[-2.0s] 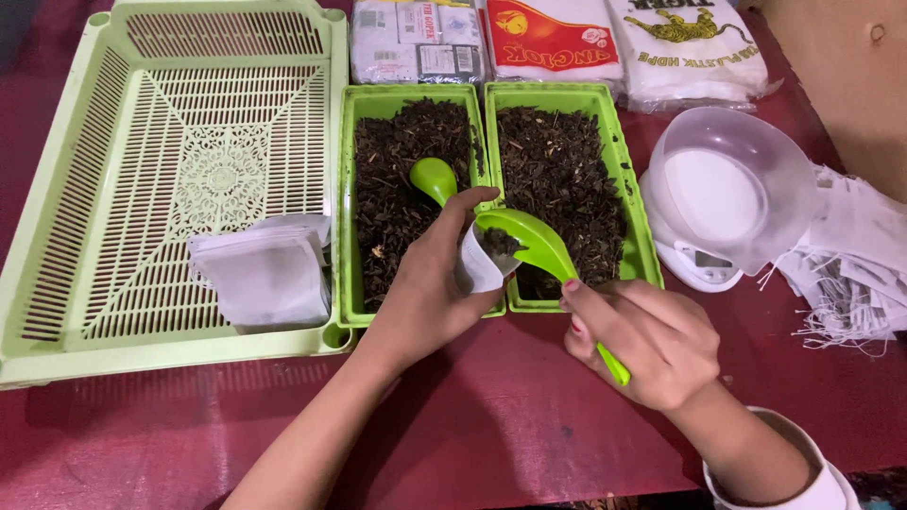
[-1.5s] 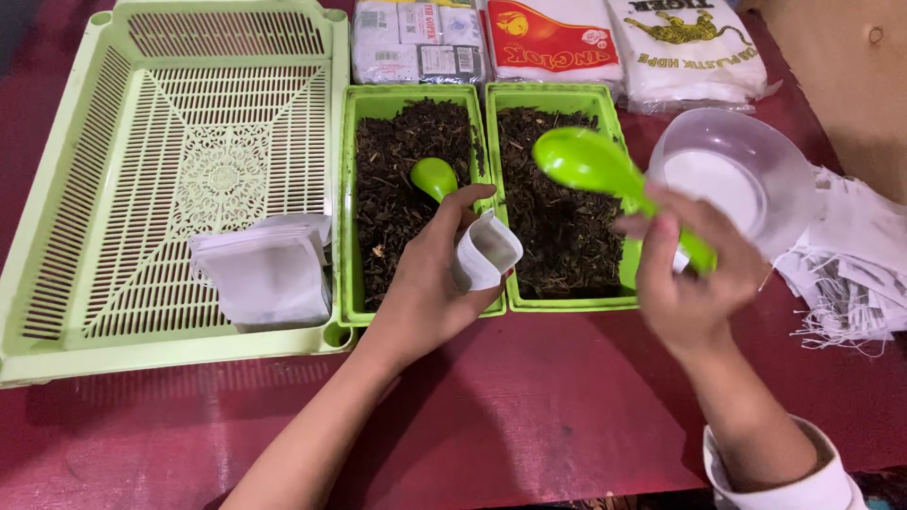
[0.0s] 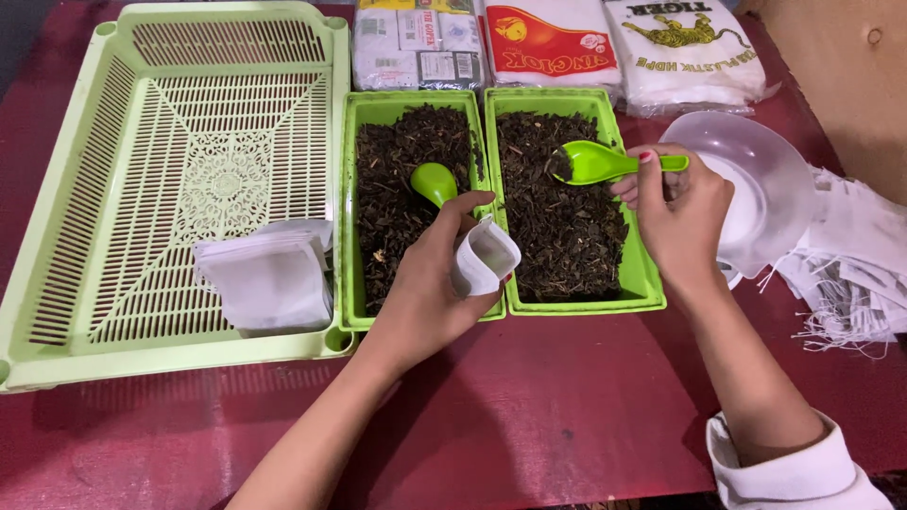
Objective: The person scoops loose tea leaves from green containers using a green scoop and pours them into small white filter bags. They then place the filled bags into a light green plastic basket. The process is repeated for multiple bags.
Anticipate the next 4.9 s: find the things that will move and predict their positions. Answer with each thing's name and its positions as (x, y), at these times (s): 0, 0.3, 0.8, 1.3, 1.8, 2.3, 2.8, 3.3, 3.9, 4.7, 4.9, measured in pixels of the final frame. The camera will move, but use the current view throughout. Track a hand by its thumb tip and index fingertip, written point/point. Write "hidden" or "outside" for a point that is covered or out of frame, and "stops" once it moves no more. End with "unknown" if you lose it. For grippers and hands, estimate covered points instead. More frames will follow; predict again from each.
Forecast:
green plastic scoop: (612, 164) (609, 148) (579, 172) (581, 171) (578, 173) (613, 167) (633, 164) (589, 252) (532, 270) (565, 232) (560, 245)
white drawstring filter bag: (483, 258) (485, 257) (484, 259) (484, 259) (485, 258) (484, 257) (482, 257) (485, 258) (478, 264) (416, 247) (425, 269)
left hand: (495, 289)/(493, 205) (501, 285)/(493, 203) (501, 286)/(495, 204) (496, 287)/(492, 204) (493, 289)/(493, 204) (497, 286)/(493, 205) (500, 286)/(493, 203) (494, 294)/(494, 203) (502, 287)/(497, 204) (406, 267)/(437, 158) (386, 283)/(469, 169)
right hand: (646, 152)/(632, 153) (629, 176)/(616, 159) (596, 188)/(588, 171) (590, 187)/(586, 168) (603, 170)/(586, 163) (659, 152)/(634, 158) (693, 155)/(654, 158) (637, 265)/(618, 248) (550, 320)/(543, 298) (573, 237)/(589, 240) (546, 286)/(576, 264)

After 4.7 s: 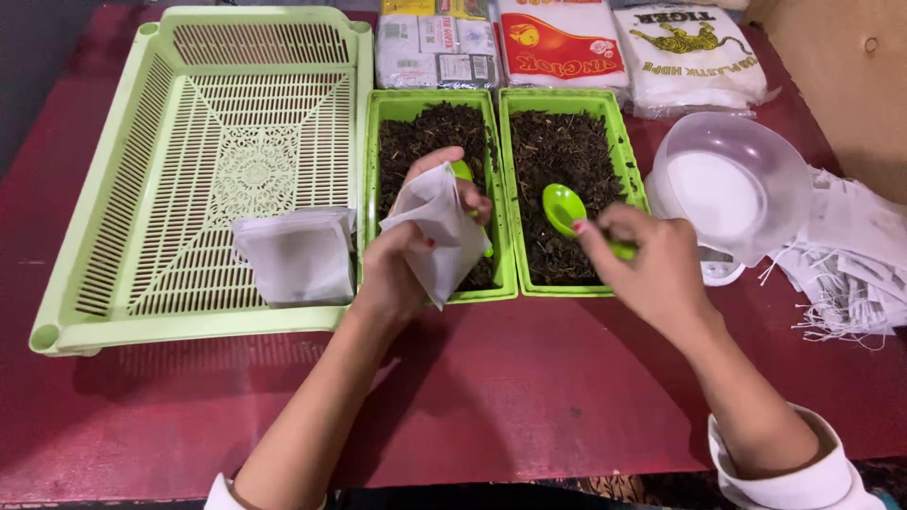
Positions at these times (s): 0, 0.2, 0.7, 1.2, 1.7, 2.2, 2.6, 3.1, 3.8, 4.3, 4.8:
white drawstring filter bag: (439, 231) (448, 251) (493, 284) (593, 229) (585, 248) (569, 214) (560, 224) (564, 244) (567, 231) (746, 152) (737, 166)
left hand: (431, 248)/(460, 150) (413, 261)/(490, 161) (484, 297)/(562, 229) (539, 285)/(541, 212) (532, 264)/(542, 241) (528, 257)/(514, 255) (527, 264)/(523, 242) (525, 259)/(523, 242) (518, 250)/(513, 248) (503, 244)/(532, 218) (513, 255)/(528, 233)
right hand: (585, 228)/(600, 232) (559, 275)/(587, 254) (512, 341)/(526, 283) (556, 278)/(572, 249) (542, 271)/(552, 247) (558, 244)/(569, 225) (563, 244)/(569, 220) (547, 267)/(564, 234) (550, 265)/(580, 208) (757, 156)/(765, 137) (753, 168)/(766, 162)

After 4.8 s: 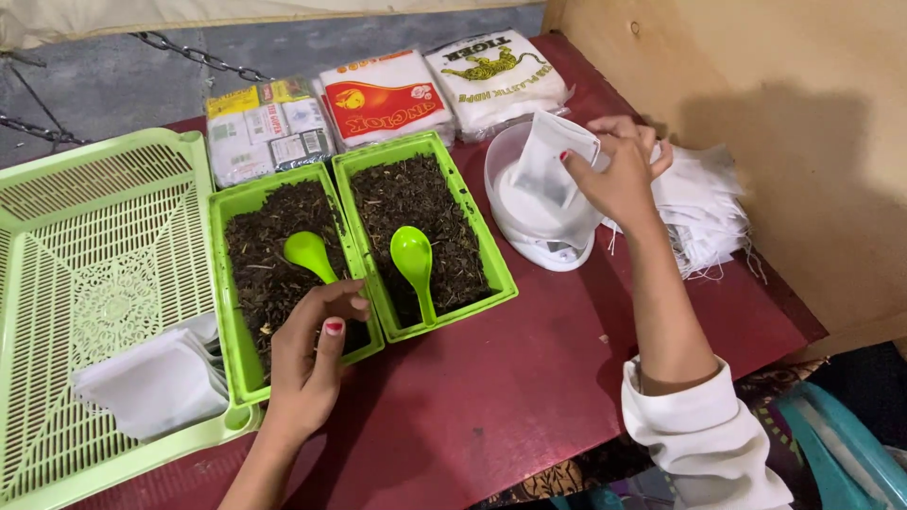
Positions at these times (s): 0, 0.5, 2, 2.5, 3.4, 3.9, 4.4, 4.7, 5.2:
white drawstring filter bag: (553, 160) (558, 163) (558, 163) (558, 163) (557, 160) (532, 136) (370, 309) (370, 304) (301, 373)
left hand: (334, 322)/(363, 289) (339, 322)/(369, 291) (347, 328)/(381, 307) (347, 328)/(382, 309) (345, 326)/(382, 309) (347, 321)/(374, 295) (388, 340)/(377, 307) (375, 332)/(367, 304) (211, 369)/(162, 290)
right hand: (565, 158)/(575, 149) (709, 108)/(700, 107) (648, 119)/(639, 127) (622, 122)/(598, 129) (607, 130)/(588, 148) (586, 125)/(561, 114) (469, 324)/(429, 272) (432, 341)/(411, 271) (326, 340)/(293, 343)

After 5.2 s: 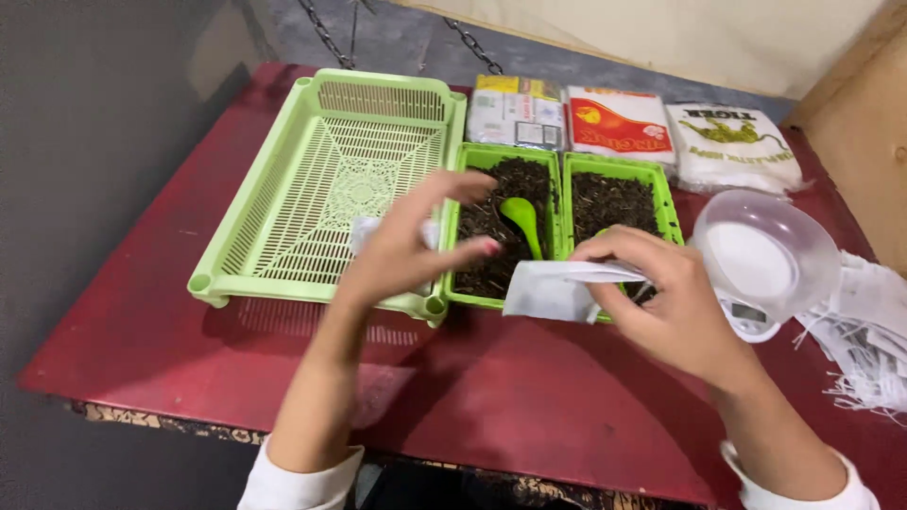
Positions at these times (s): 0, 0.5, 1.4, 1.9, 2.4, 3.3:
white drawstring filter bag: (556, 289) (468, 210) (392, 238) (390, 251) (390, 239) (392, 240)
stack of filled white filter bags: (368, 237) (399, 254) stops
left hand: (497, 254)/(489, 186) (377, 250)/(385, 217) (375, 261)/(377, 232) (358, 203)/(351, 177) (349, 190)/(377, 187) (369, 208)/(367, 192)
right hand: (587, 275)/(570, 263) (486, 200)/(476, 185) (412, 212)/(399, 217) (400, 199)/(408, 204) (385, 216)/(395, 214) (390, 214)/(400, 226)

